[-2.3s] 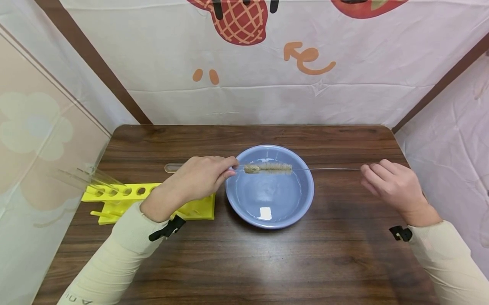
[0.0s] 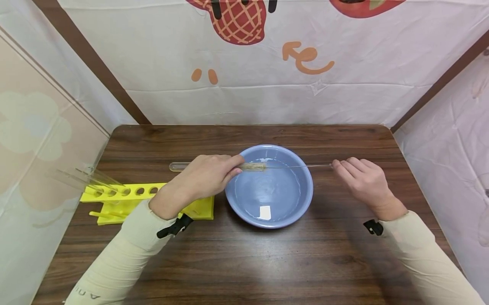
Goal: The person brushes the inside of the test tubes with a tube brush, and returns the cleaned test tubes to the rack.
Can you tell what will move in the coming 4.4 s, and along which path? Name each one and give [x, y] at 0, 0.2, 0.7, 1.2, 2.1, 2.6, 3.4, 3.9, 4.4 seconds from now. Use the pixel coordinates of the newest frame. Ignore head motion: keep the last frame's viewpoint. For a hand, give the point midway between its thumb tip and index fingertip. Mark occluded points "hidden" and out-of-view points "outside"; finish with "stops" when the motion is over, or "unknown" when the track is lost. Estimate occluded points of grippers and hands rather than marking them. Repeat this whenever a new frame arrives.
wire test tube brush: [280, 167] [278, 167] [258, 167] [248, 169] [248, 171] [251, 169] [266, 168] [274, 168] [281, 168]
clear glass test tube: [215, 166] [215, 166] [223, 167] [229, 170] [229, 170] [228, 169] [224, 168] [221, 167] [218, 167]
left hand: [231, 170] [232, 170] [239, 172] [244, 174] [243, 174] [242, 173] [237, 172] [235, 170] [233, 170]
right hand: [327, 162] [323, 163] [303, 163] [289, 168] [287, 177] [292, 172] [310, 170] [321, 170] [329, 169]

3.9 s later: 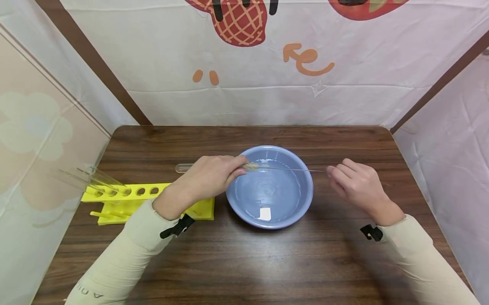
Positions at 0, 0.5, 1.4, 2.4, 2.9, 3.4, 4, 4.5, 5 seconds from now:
wire test tube brush: [274, 169] [281, 168] [289, 168] [299, 168] [302, 168] [303, 168] [304, 170] [307, 172] [309, 174]
clear glass test tube: [222, 168] [219, 168] [214, 168] [210, 168] stops
left hand: [236, 171] [234, 170] [229, 171] stops
right hand: [321, 170] [329, 170] [336, 170] [345, 172] [346, 173] [347, 174] [347, 176] [347, 181] [350, 187]

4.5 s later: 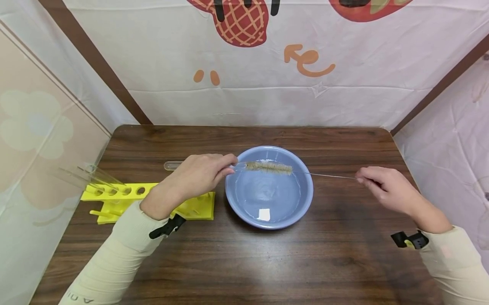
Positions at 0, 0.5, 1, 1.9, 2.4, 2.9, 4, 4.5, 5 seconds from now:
wire test tube brush: [307, 173] [309, 175] [312, 178] [325, 173] [325, 184] [323, 186] stops
clear glass test tube: [209, 165] [209, 166] [211, 167] [208, 166] [201, 156] [157, 155] [106, 179] [121, 181] [128, 184]
left hand: [225, 170] [225, 171] [228, 171] [222, 167] [204, 153] [155, 144] [92, 171] [104, 177] [112, 184]
right hand: [347, 183] [350, 188] [354, 190] [358, 178] [355, 189] [352, 192] stops

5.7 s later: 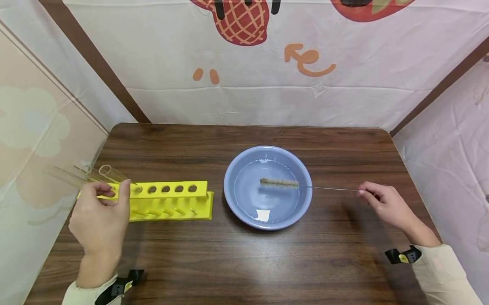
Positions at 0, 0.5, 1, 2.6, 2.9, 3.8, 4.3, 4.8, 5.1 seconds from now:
clear glass test tube: [111, 182] [111, 182] [110, 183] hidden [144, 180] [194, 176] [208, 174] [210, 176] [212, 175]
left hand: [106, 185] [91, 182] [102, 185] unknown
right hand: [349, 195] [349, 195] [349, 195] [349, 195] [351, 193] [358, 189] [358, 189] [358, 188] [353, 187]

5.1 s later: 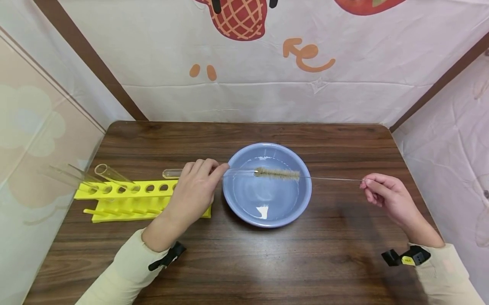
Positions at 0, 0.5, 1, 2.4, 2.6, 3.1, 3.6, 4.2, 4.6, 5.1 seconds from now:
wire test tube brush: [315, 177] [306, 174] [308, 178] [306, 173] [302, 172] [294, 169] [276, 172] [262, 173] stops
clear glass test tube: [210, 173] [216, 172] [220, 171] [224, 169] [226, 168] [230, 166] [239, 169] [247, 172] stops
left hand: [213, 172] [221, 171] [223, 171] [229, 169] [231, 167] [235, 165] [244, 169] [251, 174] stops
right hand: [353, 184] [345, 178] [348, 187] [348, 183] [343, 182] [336, 179] [320, 179] [306, 181] [304, 183] [311, 188]

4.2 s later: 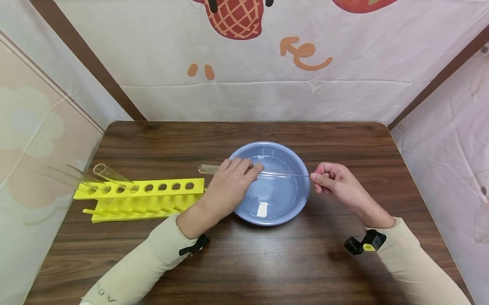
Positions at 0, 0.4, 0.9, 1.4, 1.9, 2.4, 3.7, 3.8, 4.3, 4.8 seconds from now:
wire test tube brush: [261, 172] [261, 175] [262, 173] [261, 173] [260, 172] [261, 174] [280, 173] [282, 173] [293, 172] [301, 171]
clear glass test tube: [245, 171] [248, 173] [248, 171] [247, 171] [246, 170] [248, 172] [244, 169] [244, 169] [240, 168] [236, 167]
left hand: [249, 173] [251, 174] [251, 172] [250, 172] [249, 170] [250, 172] [246, 170] [246, 169] [243, 168] [239, 167]
right hand: [304, 179] [302, 181] [308, 186] [305, 183] [305, 184] [309, 189] [323, 182] [325, 181] [338, 179] [344, 177]

